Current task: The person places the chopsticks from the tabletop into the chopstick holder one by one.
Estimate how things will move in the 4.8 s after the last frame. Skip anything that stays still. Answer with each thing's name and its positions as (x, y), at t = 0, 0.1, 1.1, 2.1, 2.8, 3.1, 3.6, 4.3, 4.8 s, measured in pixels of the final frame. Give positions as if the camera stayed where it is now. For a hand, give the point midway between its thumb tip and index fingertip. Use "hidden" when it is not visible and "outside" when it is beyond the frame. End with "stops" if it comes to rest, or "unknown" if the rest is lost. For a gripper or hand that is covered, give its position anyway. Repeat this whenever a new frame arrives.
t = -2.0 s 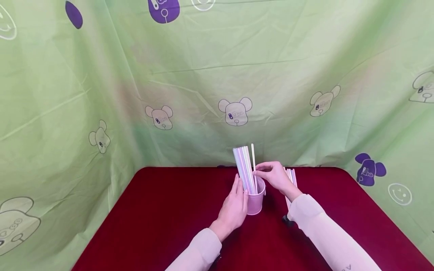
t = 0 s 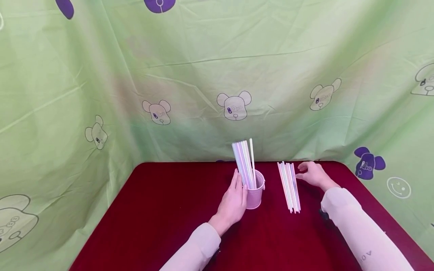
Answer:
peach straw-like chopstick: (296, 187) (296, 187) (294, 187) (298, 180) (287, 151) (281, 144) (268, 152) (256, 161) (256, 164)
right hand: (303, 173) (303, 176) (300, 182) (304, 177) (294, 147) (288, 141) (273, 150) (261, 162) (260, 166)

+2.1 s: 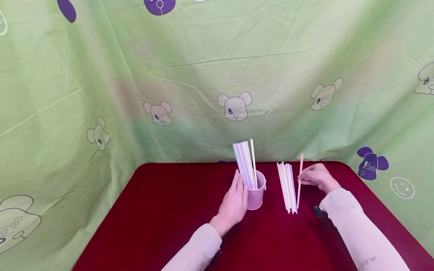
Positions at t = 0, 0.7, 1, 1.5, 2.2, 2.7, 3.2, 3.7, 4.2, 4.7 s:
peach straw-like chopstick: (300, 181) (288, 151) (282, 144) (268, 153) (257, 161) (257, 164) stops
right hand: (305, 177) (295, 147) (289, 141) (274, 150) (261, 162) (261, 167) (262, 170) (270, 162) (289, 165) (298, 179)

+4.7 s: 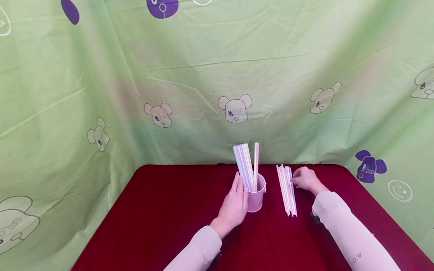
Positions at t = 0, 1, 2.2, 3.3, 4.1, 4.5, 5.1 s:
purple straw-like chopstick: (294, 191) (292, 191) (293, 179) (272, 152) (258, 166) stops
right hand: (298, 181) (297, 186) (299, 171) (279, 148) (262, 166) (263, 168) (274, 164)

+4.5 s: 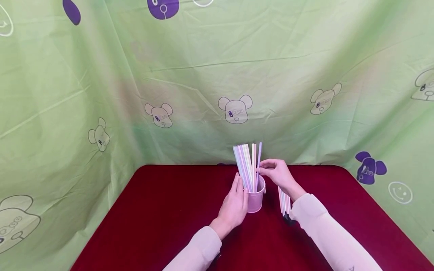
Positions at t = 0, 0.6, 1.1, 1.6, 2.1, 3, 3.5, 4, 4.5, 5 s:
pale green straw-like chopstick: hidden hidden (288, 192) (288, 192) (289, 191) (294, 185) (286, 159) (277, 151) (265, 160) (260, 166)
right hand: (263, 169) (274, 165) (292, 174) (296, 183) (295, 186) (298, 177) (292, 156) (284, 146) (270, 158) (264, 168)

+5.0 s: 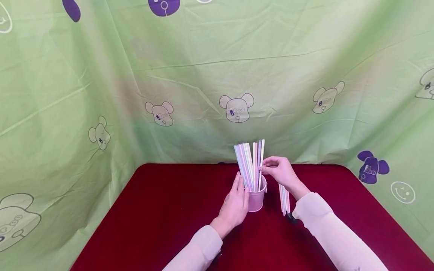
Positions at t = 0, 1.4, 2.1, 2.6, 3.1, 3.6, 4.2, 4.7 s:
cream straw-like chopstick: hidden (288, 191) (288, 191) (294, 192) (292, 184) (292, 161) (280, 155) (263, 163)
right hand: (266, 167) (286, 165) (294, 182) (301, 185) (298, 176) (300, 154) (289, 149) (269, 162)

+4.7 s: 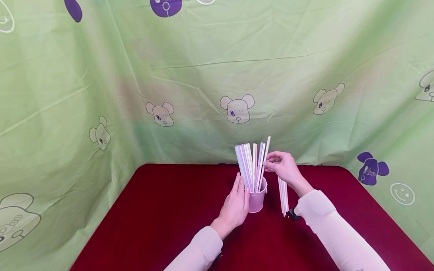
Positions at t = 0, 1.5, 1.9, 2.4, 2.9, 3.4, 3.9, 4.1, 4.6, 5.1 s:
peach straw-like chopstick: hidden hidden (286, 191) (287, 192) (292, 193) (289, 184) (286, 161) (284, 155) (269, 160) (262, 165)
right hand: (269, 162) (281, 162) (289, 174) (294, 185) (297, 187) (296, 176) (295, 154) (292, 148) (276, 155) (267, 164)

